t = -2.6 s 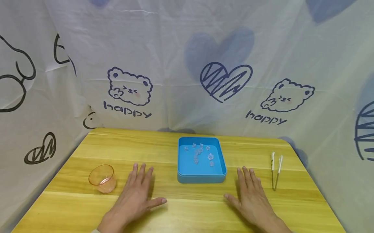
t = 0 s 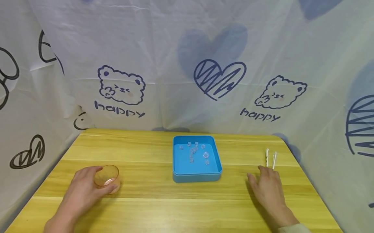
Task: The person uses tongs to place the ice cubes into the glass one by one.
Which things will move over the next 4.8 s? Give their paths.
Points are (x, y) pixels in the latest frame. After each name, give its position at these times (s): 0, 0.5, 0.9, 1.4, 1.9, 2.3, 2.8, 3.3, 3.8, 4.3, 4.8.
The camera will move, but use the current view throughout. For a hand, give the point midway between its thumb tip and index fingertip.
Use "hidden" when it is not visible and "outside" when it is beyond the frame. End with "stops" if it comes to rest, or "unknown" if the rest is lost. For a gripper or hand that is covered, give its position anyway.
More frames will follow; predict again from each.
small orange transparent glass: (108, 179) (114, 179) (118, 179) (125, 181) (133, 184) (141, 186) (151, 189) (159, 191) (166, 193) (170, 193) (174, 192)
left hand: (113, 173) (120, 174) (124, 174) (130, 177) (137, 179) (144, 181) (154, 186) (161, 188) (166, 190) (171, 190) (173, 189)
right hand: (249, 168) (260, 166) (266, 168) (265, 167) (264, 169) stops

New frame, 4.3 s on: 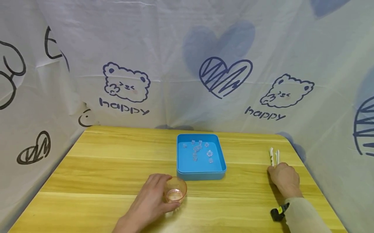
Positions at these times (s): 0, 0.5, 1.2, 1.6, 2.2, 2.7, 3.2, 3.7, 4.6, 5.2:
white-tipped tongs: (275, 164) (275, 165) (276, 165) (277, 164) (279, 162) (260, 153) (239, 152) (223, 157) (213, 161) (210, 162)
right hand: (268, 169) (268, 170) (269, 169) (273, 167) (276, 165) (259, 158) (240, 157) (226, 160) (216, 161) (213, 162)

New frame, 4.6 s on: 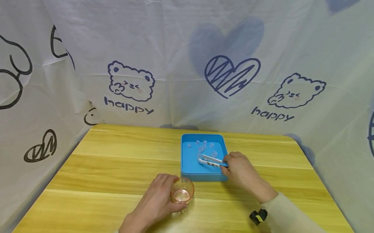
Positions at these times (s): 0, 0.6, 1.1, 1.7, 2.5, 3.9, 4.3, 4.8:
white-tipped tongs: (217, 162) (215, 163) (216, 164) (218, 164) (206, 179) (205, 190) stops
clear ice cube: (200, 159) (200, 159) (200, 159) (201, 159) (185, 173) (184, 196) stops
right hand: (221, 163) (218, 164) (219, 165) (221, 166) (214, 180) (210, 189) stops

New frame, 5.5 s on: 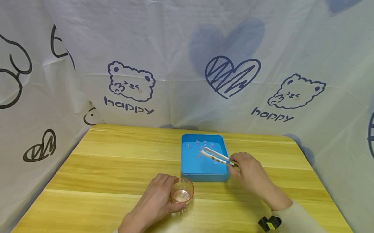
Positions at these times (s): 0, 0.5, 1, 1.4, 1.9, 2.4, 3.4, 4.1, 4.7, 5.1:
white-tipped tongs: (221, 159) (218, 158) (215, 159) (213, 159) (213, 160) (214, 160) (214, 160) (215, 162) (216, 162) (207, 179)
clear ice cube: (199, 155) (199, 155) (199, 155) (199, 155) (199, 155) (199, 155) (200, 155) (200, 156) (199, 155) (187, 174)
right hand: (225, 162) (222, 161) (218, 161) (216, 162) (216, 162) (217, 163) (218, 163) (218, 164) (219, 166) (215, 181)

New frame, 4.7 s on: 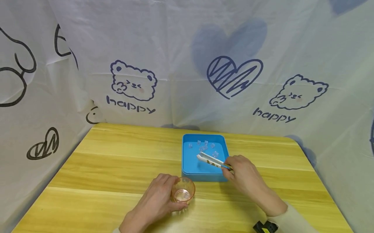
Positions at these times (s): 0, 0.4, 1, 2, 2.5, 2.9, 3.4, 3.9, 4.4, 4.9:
white-tipped tongs: (217, 162) (208, 179) (205, 188) (204, 188) (205, 189) (207, 184) (222, 162) (227, 163) (227, 166) (224, 166)
clear ice cube: (200, 155) (188, 173) (185, 184) (181, 195) hidden hidden hidden hidden hidden hidden
right hand: (221, 166) (216, 181) (213, 188) (212, 188) (212, 189) (214, 184) (226, 165) (232, 167) (231, 169) (229, 169)

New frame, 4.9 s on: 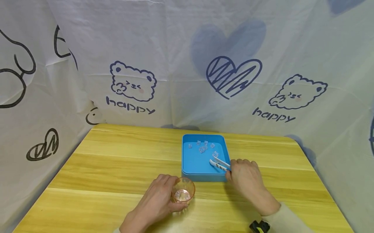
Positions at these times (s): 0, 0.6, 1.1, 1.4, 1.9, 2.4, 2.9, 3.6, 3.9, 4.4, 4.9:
white-tipped tongs: (224, 166) (224, 167) (225, 166) (225, 166) (225, 167) (224, 167) (217, 171) (204, 188) stops
clear ice cube: (215, 162) (214, 162) (213, 160) (212, 160) (212, 160) (209, 159) (200, 162) (184, 182) (185, 183) (184, 184) (183, 193)
right hand: (228, 169) (229, 170) (230, 170) (230, 170) (230, 170) (229, 170) (222, 174) (212, 189) stops

